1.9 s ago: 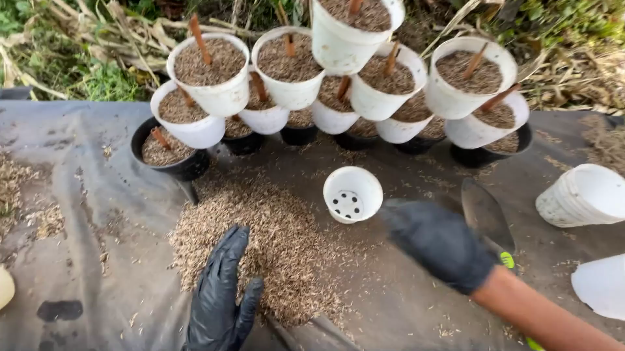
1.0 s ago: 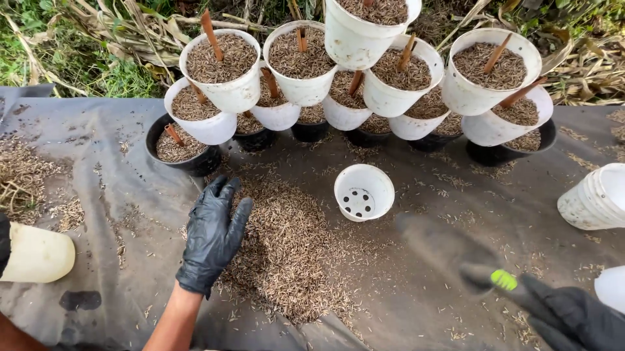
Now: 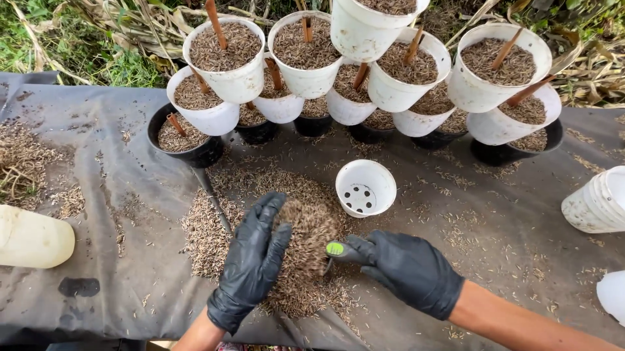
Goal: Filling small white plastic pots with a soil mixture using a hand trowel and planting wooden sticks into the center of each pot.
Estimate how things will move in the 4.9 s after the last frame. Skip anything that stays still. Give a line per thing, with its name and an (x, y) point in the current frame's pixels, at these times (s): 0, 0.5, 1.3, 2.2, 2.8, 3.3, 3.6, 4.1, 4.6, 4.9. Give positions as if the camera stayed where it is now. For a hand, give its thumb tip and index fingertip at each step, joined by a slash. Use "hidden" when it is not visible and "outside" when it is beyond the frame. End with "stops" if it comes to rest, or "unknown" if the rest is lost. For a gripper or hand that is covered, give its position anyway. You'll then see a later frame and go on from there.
hand trowel with black and green handle: (322, 249) (343, 257) (408, 257) (501, 224) (444, 202) (447, 188) (503, 171) (496, 171) (458, 223) (391, 298)
small white plastic pot: (365, 189) (365, 189) (356, 180) (381, 210) (393, 219) (398, 210) (394, 209) (415, 215) (414, 205) (414, 205)
left hand: (286, 226)/(282, 191) (349, 219)/(349, 167) (358, 209)/(351, 144) (377, 244)/(372, 163) (388, 251)/(376, 165) (385, 242)/(372, 166) (380, 242)/(366, 163) (399, 253)/(387, 181) (323, 192)/(326, 158) (324, 180)/(327, 175)
right hand: (362, 267)/(361, 245) (386, 264)/(376, 238) (435, 269)/(426, 244) (541, 241)/(520, 210) (471, 182)/(475, 172) (500, 180)/(479, 167) (540, 149)/(563, 167) (537, 183)/(534, 153) (507, 256)/(496, 214) (438, 318)/(428, 286)

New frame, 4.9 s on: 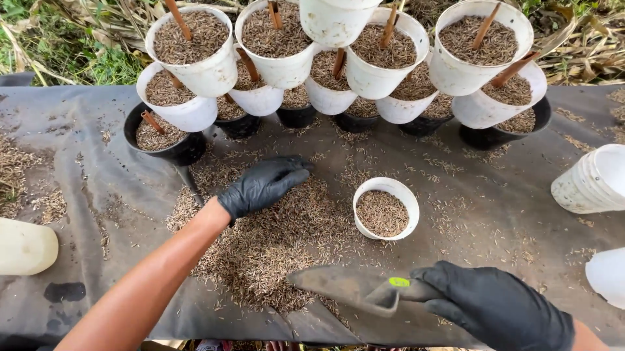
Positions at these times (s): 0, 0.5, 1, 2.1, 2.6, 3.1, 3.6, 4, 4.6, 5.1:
hand trowel with black and green handle: (379, 291) (413, 245) (357, 234) (323, 242) (361, 250) (372, 255) (453, 223) (466, 200) (484, 198) (499, 197)
small white plastic pot: (386, 209) (386, 209) (386, 209) (386, 209) (386, 209) (386, 209) (386, 209) (386, 209) (386, 209) (393, 197)
left hand: (307, 174)/(313, 168) (310, 203)/(326, 190) (280, 200)/(302, 199) (292, 205)/(316, 185) (280, 189)/(302, 181) (291, 200)/(313, 183) (318, 219)/(338, 227) (316, 216)/(329, 205) (338, 203)/(344, 175) (401, 234)/(398, 150)
right hand: (428, 308)/(417, 276) (449, 273)/(435, 252) (394, 258)/(383, 232) (360, 261)/(355, 233) (401, 271)/(387, 239) (421, 280)/(405, 243) (508, 257)/(495, 213) (523, 226)/(514, 187) (547, 216)/(534, 180) (563, 217)/(550, 176)

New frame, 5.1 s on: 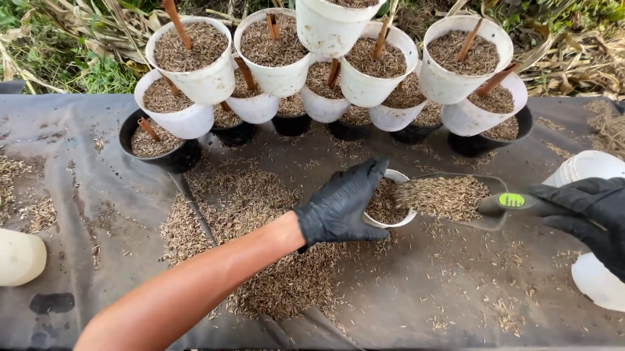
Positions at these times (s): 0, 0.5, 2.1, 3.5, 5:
hand trowel with black and green handle: (488, 202) (496, 203) (471, 258) (470, 192) (337, 270)
small white plastic pot: (389, 199) (385, 194) (377, 195) (365, 194) (388, 194)
left hand: (395, 239)/(391, 156) (402, 221)/(401, 174) (385, 227)/(372, 155) (375, 225)/(369, 164) (379, 236)/(385, 200)
right hand: (549, 220)/(535, 182) (567, 220)/(547, 183) (529, 279)/(504, 241) (530, 212)/(519, 172) unknown

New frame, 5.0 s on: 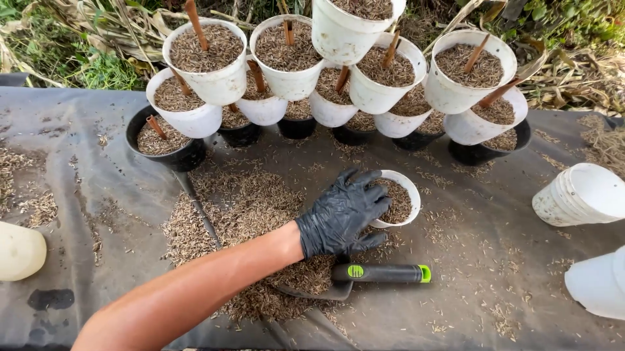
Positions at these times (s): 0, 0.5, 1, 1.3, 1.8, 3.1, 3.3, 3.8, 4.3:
brown wooden stick: hidden hidden (590, 214) (445, 183) (432, 187) (402, 190) (404, 192) (400, 194) (397, 193)
left hand: (382, 239)/(387, 204) (381, 235)/(388, 200) (380, 238)/(387, 205) (378, 231)/(384, 193) (391, 224)/(380, 166) (398, 225)/(385, 166) (399, 220)/(384, 165) (398, 228)/(386, 167) (397, 226)/(386, 167)

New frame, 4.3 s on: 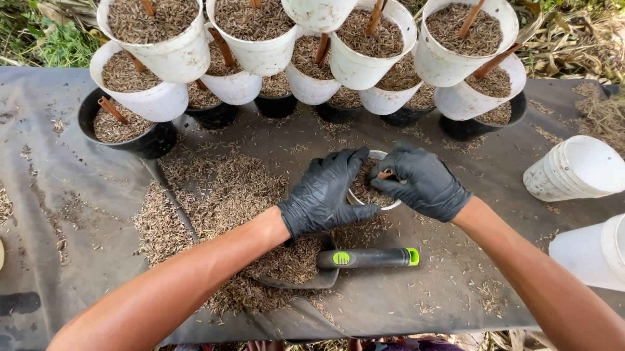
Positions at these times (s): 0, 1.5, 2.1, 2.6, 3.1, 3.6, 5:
left hand: (384, 210)/(371, 147) (367, 224)/(366, 196) (376, 215)/(376, 171) (373, 226)/(373, 189) (370, 230)/(362, 202) (370, 228)/(358, 201) (364, 210)/(365, 169)
right hand: (370, 180)/(378, 180) (385, 223)/(391, 195) (383, 218)/(383, 178) (385, 223)/(387, 193) (380, 227)/(381, 202) (382, 225)/(385, 202) (398, 218)/(398, 192)

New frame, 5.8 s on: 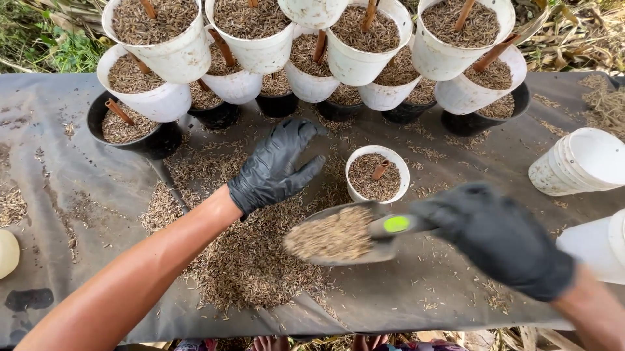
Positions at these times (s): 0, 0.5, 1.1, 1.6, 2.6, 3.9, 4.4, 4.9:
hand trowel with black and green handle: (377, 230) (497, 167) (482, 160) (459, 219) (349, 257) stops
left hand: (323, 156)/(325, 136) (334, 164)/(336, 142) (352, 194)/(354, 161) (355, 186)/(364, 158) (362, 201)/(359, 185) (373, 227)/(381, 182) (378, 236)/(398, 188) (369, 235)/(375, 192)
right hand: (434, 229)/(413, 211) (570, 170)/(556, 140) (545, 165)/(535, 134) (520, 209)/(497, 187) (401, 226)/(401, 185) (380, 226)/(380, 173) (386, 225)/(388, 180) (387, 226)/(392, 178)

